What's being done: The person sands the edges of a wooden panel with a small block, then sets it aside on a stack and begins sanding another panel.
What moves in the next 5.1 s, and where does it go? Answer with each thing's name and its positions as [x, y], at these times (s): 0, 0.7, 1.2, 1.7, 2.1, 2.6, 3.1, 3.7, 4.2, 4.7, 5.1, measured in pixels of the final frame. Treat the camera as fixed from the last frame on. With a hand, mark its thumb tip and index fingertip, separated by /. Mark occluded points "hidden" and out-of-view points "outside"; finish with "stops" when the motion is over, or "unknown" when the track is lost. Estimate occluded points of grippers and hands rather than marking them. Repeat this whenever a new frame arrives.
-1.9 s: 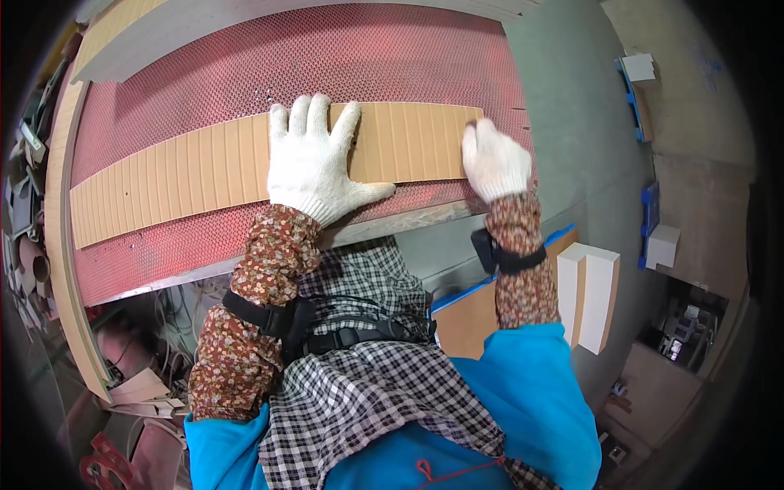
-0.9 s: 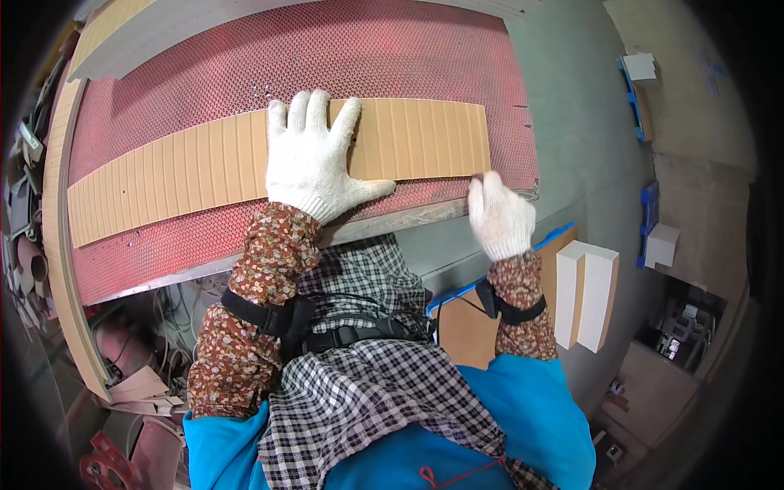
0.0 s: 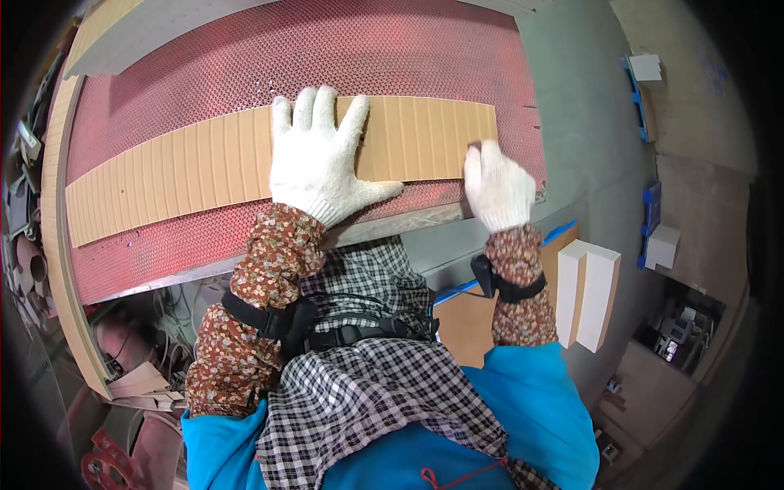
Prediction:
small reddish-brown sanding block: [474, 145] [475, 167] [468, 87] [470, 189] [468, 178] [461, 108] [463, 141] [461, 97] [459, 191] [457, 179] [455, 178]
right hand: [472, 149]/[481, 156] [472, 168]/[480, 171] [465, 91]/[478, 97] [467, 192]/[478, 195] [462, 182]/[471, 188] [459, 115]/[472, 123] [459, 146]/[471, 151] [456, 104]/[469, 112] [457, 195]/[469, 202] [449, 185]/[463, 196] [449, 182]/[461, 191]

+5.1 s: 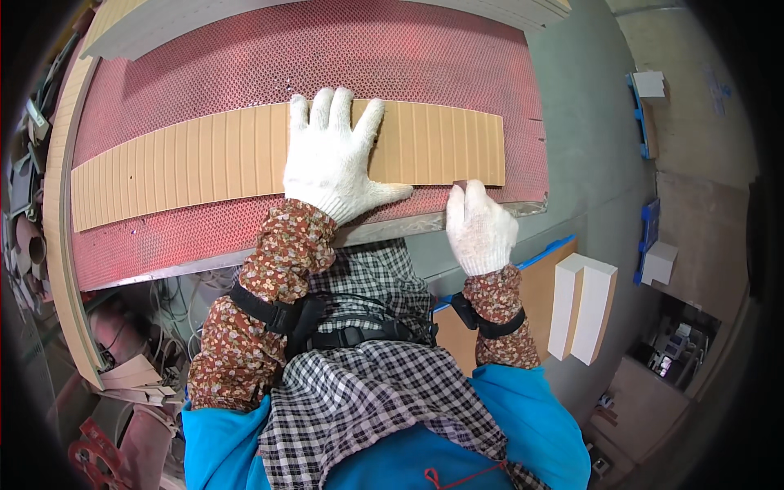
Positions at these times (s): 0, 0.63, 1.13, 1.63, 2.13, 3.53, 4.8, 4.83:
small reddish-brown sanding block: [461, 185] [454, 88] [459, 172] [455, 101] [460, 192] [447, 116] [448, 149] [448, 142]
right hand: [454, 188]/[466, 198] [451, 93]/[463, 103] [454, 174]/[464, 179] [450, 107]/[462, 112] [450, 198]/[462, 209] [440, 121]/[454, 130] [445, 156]/[455, 165] [446, 147]/[457, 156]

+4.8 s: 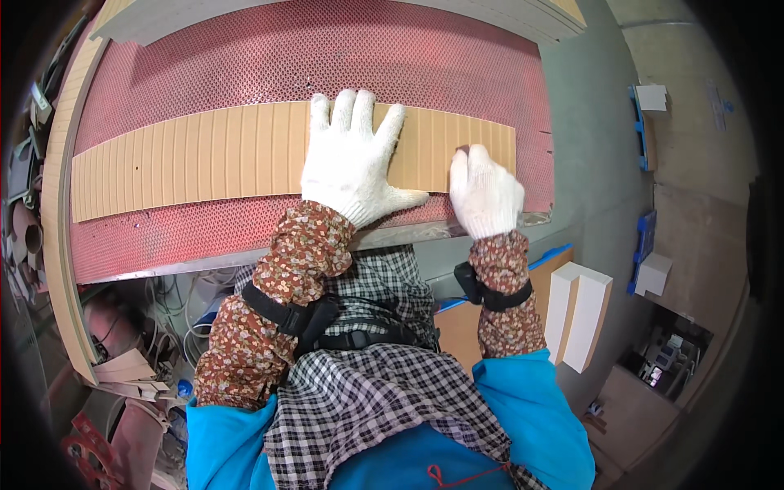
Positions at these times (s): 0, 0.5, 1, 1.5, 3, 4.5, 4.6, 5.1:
small reddish-brown sanding block: [463, 149] [470, 111] [470, 173] [473, 177] [466, 175] stops
left hand: [419, 184]/[399, 104] [417, 186]/[399, 103] [394, 187]/[388, 103] [402, 178]/[391, 99] [414, 178]/[395, 103] [415, 174]/[396, 101] stops
right hand: [462, 154]/[471, 163] [472, 115]/[480, 124] [467, 180]/[475, 182] [466, 183]/[475, 187] [463, 175]/[470, 178] stops

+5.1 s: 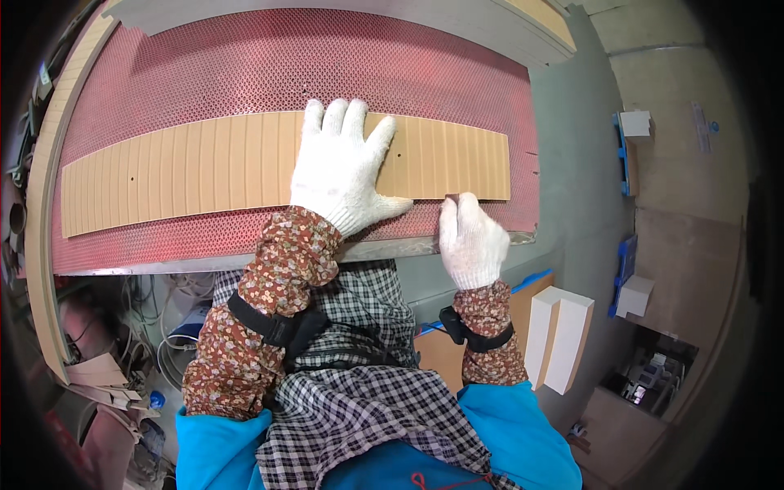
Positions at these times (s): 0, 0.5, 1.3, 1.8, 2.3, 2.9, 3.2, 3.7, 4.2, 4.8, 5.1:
small reddish-brown sanding block: [452, 197] [450, 114] [447, 201] [445, 121] [443, 192] [441, 129] [443, 172] [443, 131] [444, 164] [443, 184] [444, 109]
right hand: [448, 200]/[455, 205] [446, 119]/[456, 121] [440, 206]/[451, 213] [439, 126]/[447, 128] [439, 192]/[447, 194] [437, 132]/[447, 136] [438, 174]/[445, 176] [440, 135]/[448, 136] [438, 170]/[445, 173] [437, 187]/[446, 190] [440, 112]/[450, 118]

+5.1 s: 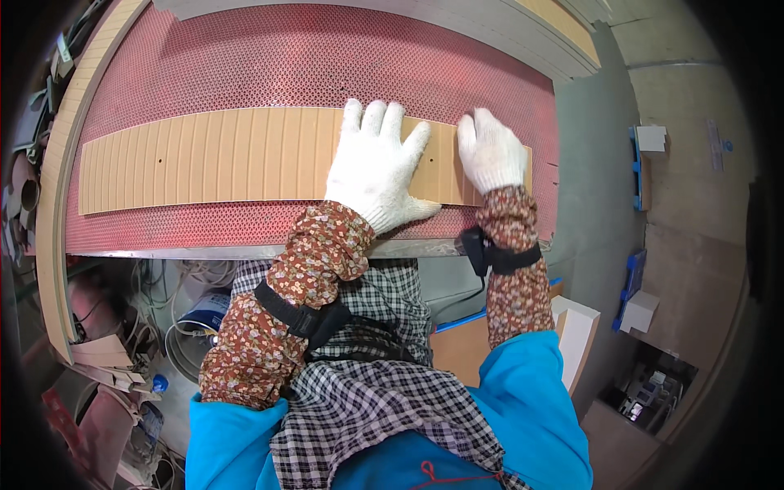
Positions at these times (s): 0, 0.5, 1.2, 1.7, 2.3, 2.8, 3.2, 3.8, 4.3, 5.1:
small reddish-brown sanding block: [470, 114] [467, 185] [457, 204] [461, 149] [457, 174] [461, 121] [456, 170] [459, 137] [455, 174] [460, 119]
right hand: [468, 117]/[475, 124] [463, 186]/[468, 189] [452, 209]/[460, 216] [456, 152]/[461, 158] [455, 176]/[460, 179] [455, 125]/[463, 132] [454, 171]/[459, 175] [456, 140]/[464, 142] [453, 179]/[458, 180] [455, 121]/[463, 130]

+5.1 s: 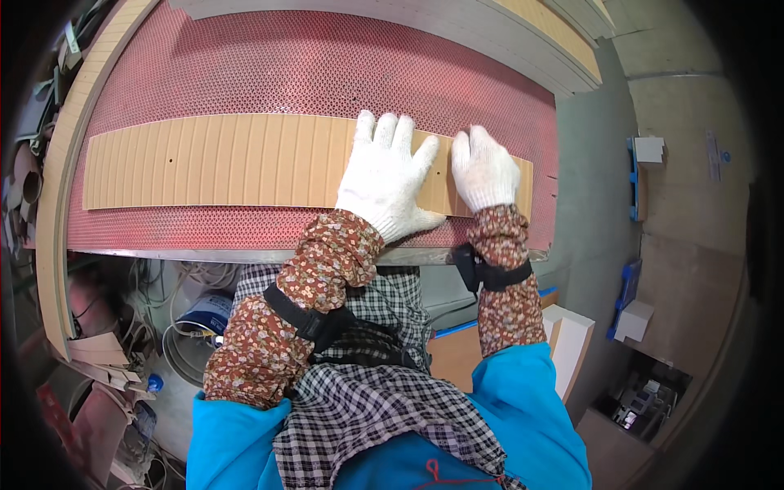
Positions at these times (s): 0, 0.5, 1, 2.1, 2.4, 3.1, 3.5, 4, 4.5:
small reddish-brown sanding block: [466, 131] [465, 149] [460, 193] [454, 222] [451, 210] [451, 177] [456, 118] [450, 203] [457, 136]
right hand: [461, 134]/[468, 142] [459, 150]/[467, 158] [458, 194]/[463, 199] [450, 226]/[456, 231] [446, 216]/[453, 222] [448, 180]/[454, 186] [451, 121]/[461, 134] [445, 205]/[454, 214] [451, 140]/[459, 150]

